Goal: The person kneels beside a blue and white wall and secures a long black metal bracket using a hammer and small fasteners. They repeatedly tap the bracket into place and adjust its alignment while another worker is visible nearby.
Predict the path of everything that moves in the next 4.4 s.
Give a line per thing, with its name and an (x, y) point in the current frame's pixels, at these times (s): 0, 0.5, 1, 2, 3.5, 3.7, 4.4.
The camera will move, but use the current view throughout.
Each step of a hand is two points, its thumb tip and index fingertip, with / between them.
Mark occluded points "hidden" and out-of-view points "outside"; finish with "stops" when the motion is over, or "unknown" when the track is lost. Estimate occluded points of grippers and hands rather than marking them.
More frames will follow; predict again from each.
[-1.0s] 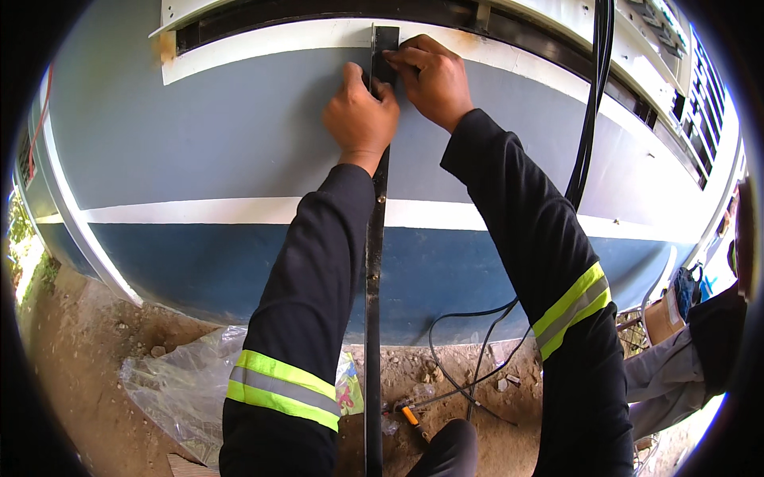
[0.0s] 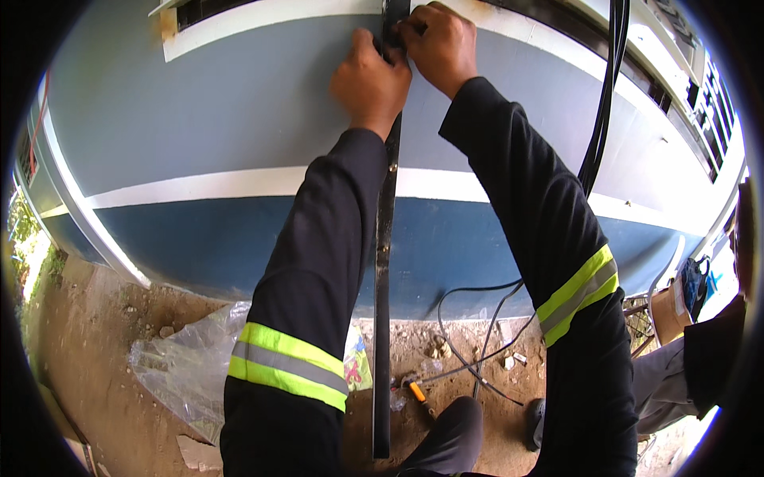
long black metal bracket: (384, 221) (383, 256) (381, 259) (353, 168) (370, 188) stops
left hand: (391, 47)/(374, 47) (326, 236)/(317, 250) (394, 290)/(388, 298) (365, 233)/(372, 242) (338, 322)/(333, 319) (343, 322)/(336, 317) (352, 319)/(345, 316)
right hand: (403, 24)/(407, 21) (407, 16)/(401, 14) (405, 14)/(412, 18) (362, 49)/(372, 35) (458, 401)/(461, 396) (457, 398)/(457, 402) (457, 402)/(466, 392)

